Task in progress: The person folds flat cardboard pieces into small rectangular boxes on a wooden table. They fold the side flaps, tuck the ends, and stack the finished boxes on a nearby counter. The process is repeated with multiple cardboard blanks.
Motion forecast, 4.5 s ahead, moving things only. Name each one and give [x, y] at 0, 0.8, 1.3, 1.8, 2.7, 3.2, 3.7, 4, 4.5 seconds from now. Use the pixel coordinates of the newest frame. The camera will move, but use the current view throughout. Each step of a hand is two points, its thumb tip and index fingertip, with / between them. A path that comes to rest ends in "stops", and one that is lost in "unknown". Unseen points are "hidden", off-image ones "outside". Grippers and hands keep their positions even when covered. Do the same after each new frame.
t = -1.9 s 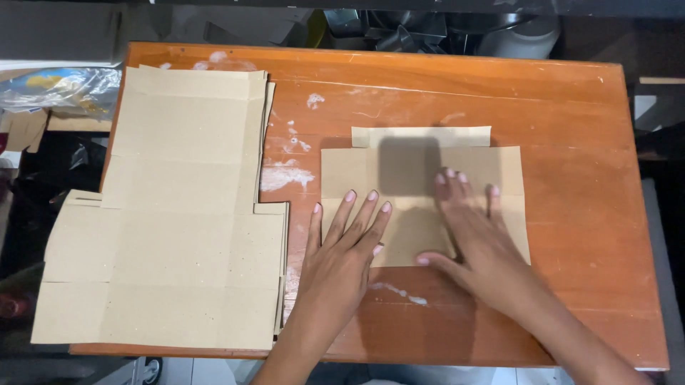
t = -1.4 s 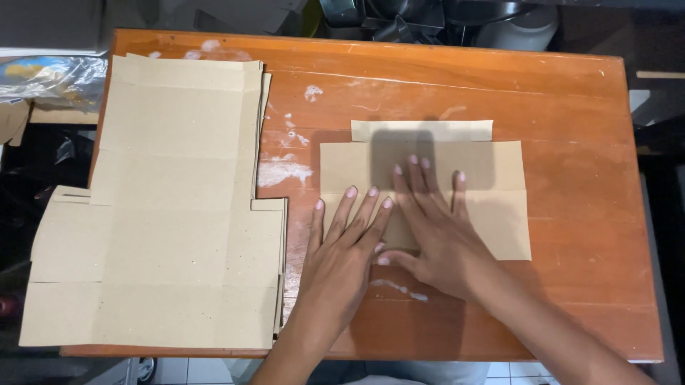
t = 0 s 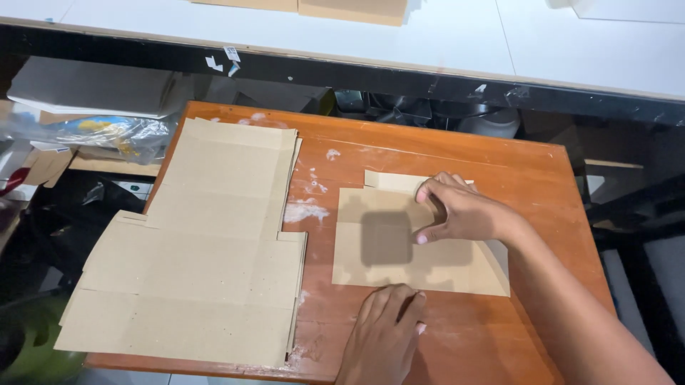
brown cardboard box blank: [421, 233] [423, 269] [421, 280] [422, 267] [416, 266] [422, 267] [420, 264] [423, 268] [432, 276]
left hand: [420, 325]/[424, 297] [328, 323]/[316, 345] [402, 216]/[397, 167] [390, 203]/[387, 152] [391, 203]/[390, 178] [395, 201]/[390, 177] [437, 203]/[429, 175] [385, 201]/[381, 174] [416, 328]/[423, 283]
right hand: [415, 240]/[425, 210] [442, 353]/[429, 343] outside/[392, 339] [404, 190]/[409, 152] [401, 200]/[402, 190] [446, 198]/[443, 183] [450, 201]/[446, 182] [450, 202]/[447, 183] [440, 182]/[434, 162]

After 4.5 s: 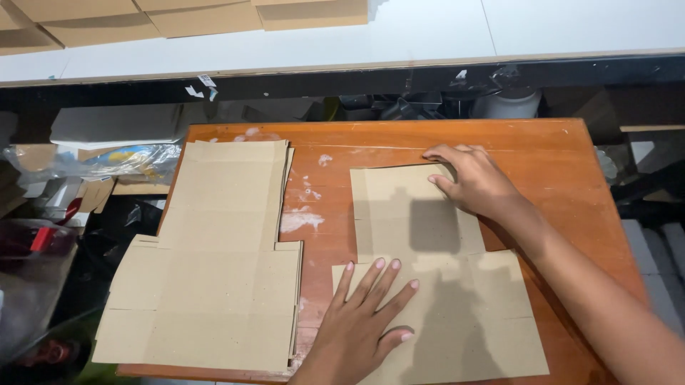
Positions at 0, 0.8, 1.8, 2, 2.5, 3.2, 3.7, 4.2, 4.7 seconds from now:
brown cardboard box blank: [428, 276] [427, 299] [436, 303] [427, 307] [422, 306] [448, 278] [442, 248] [413, 249] [416, 245]
left hand: [411, 331]/[416, 284] [417, 358]/[438, 325] [420, 298]/[395, 236] [461, 280]/[444, 225] [370, 290]/[360, 243] [369, 346]/[357, 308] [380, 338]/[361, 306] [395, 358]/[388, 331] [380, 359]/[384, 346]
right hand: [433, 177]/[426, 156] [440, 298]/[428, 274] [447, 250]/[446, 214] [449, 247]/[448, 217] [452, 247]/[452, 214] [465, 227]/[455, 176] [419, 197]/[415, 164] [389, 200]/[395, 167] [394, 202]/[397, 169]

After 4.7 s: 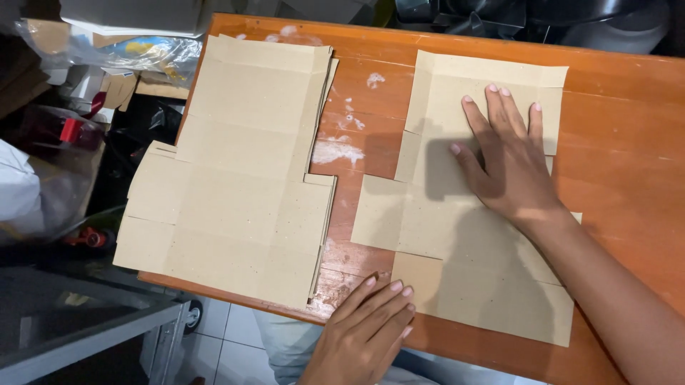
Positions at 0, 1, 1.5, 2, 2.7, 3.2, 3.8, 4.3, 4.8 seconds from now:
brown cardboard box blank: [476, 203] [475, 201] [473, 197] [477, 205] [472, 198] [463, 194] [473, 196] [472, 195] [484, 197]
left hand: [408, 320]/[415, 307] [425, 321]/[444, 294] [405, 319]/[436, 302] [402, 333]/[429, 312] [426, 343]/[427, 293] [476, 377]/[479, 310] [467, 361]/[474, 320] [436, 293]/[431, 249] [441, 291]/[435, 245]
right hand: [456, 145]/[468, 102] [456, 151]/[460, 108] [445, 162]/[456, 118] [384, 260]/[382, 182] [393, 261]/[368, 199] [394, 230]/[377, 178] [437, 249]/[397, 210] [435, 239]/[433, 221] [427, 208]/[436, 212]

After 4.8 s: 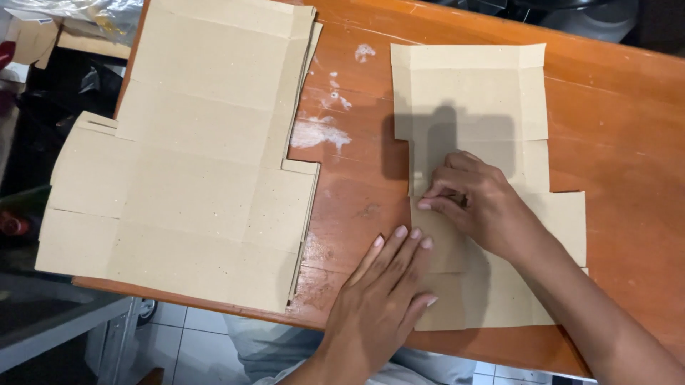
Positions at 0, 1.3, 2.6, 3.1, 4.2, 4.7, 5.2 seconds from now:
brown cardboard box blank: [482, 192] [487, 188] [487, 195] [485, 194] [491, 192] stops
left hand: [434, 292]/[429, 244] [437, 292]/[447, 270] [456, 252]/[433, 193] [448, 245]/[436, 196] [447, 249]/[440, 197] [448, 267]/[445, 211] [436, 185]/[411, 112]
right hand: [419, 202]/[429, 207] [403, 222]/[425, 116] [428, 180]/[437, 125] [407, 150]/[437, 57] [411, 138]/[420, 54] [422, 116]/[434, 54] [458, 79]/[457, 44]

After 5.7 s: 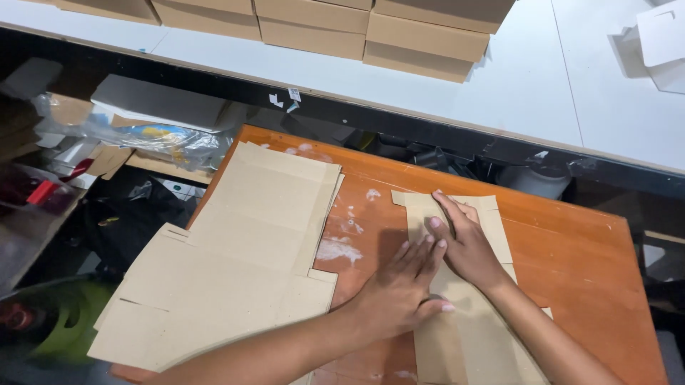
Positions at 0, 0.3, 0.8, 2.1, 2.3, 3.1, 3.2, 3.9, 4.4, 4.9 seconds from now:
brown cardboard box blank: [469, 299] [467, 295] [468, 300] [469, 302] [468, 300] [466, 298] [466, 294] [459, 318] [459, 323] [455, 325]
left hand: [450, 308]/[440, 246] [452, 329]/[439, 255] [450, 323]/[439, 258] [448, 325]/[439, 260] [448, 323]/[440, 260] [447, 316]/[438, 255] [445, 312]/[436, 252] [445, 292]/[434, 235] [433, 286]/[422, 233] [431, 286]/[424, 235]
right hand: [433, 219]/[434, 194] [403, 218]/[425, 170] [399, 216]/[414, 163] [406, 197]/[415, 166] [407, 196]/[416, 165] [403, 195]/[411, 169] [402, 186]/[412, 169] [495, 224]/[500, 210] [477, 230]/[473, 219] [472, 227]/[484, 192]

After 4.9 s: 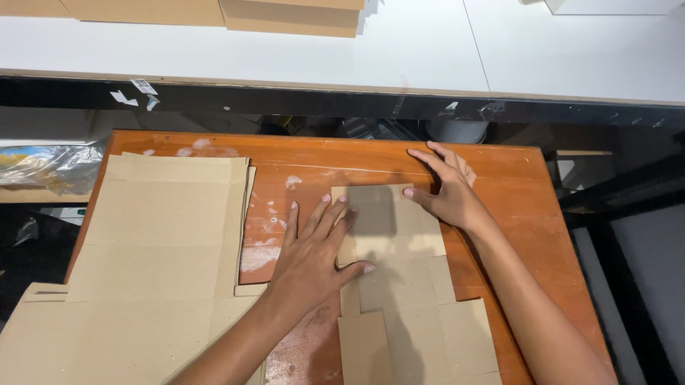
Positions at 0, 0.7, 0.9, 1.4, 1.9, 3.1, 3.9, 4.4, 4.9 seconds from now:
brown cardboard box blank: [402, 297] [407, 292] [408, 295] [407, 290] [402, 290] [395, 305] [393, 302] [394, 304] [381, 309]
left hand: [371, 267]/[355, 213] [375, 264]/[352, 211] [375, 264]/[352, 213] [375, 263]/[351, 211] [373, 264]/[350, 212] [369, 267]/[370, 212] [400, 301]/[412, 278] [404, 310]/[413, 274] [388, 317]/[408, 311]
right hand: [404, 191]/[409, 151] [414, 205]/[411, 168] [401, 216]/[396, 183] [433, 213]/[437, 170] [405, 195]/[433, 141] [429, 275]/[418, 263] [428, 292]/[437, 222] [488, 338]/[508, 284] [427, 341]/[427, 321]

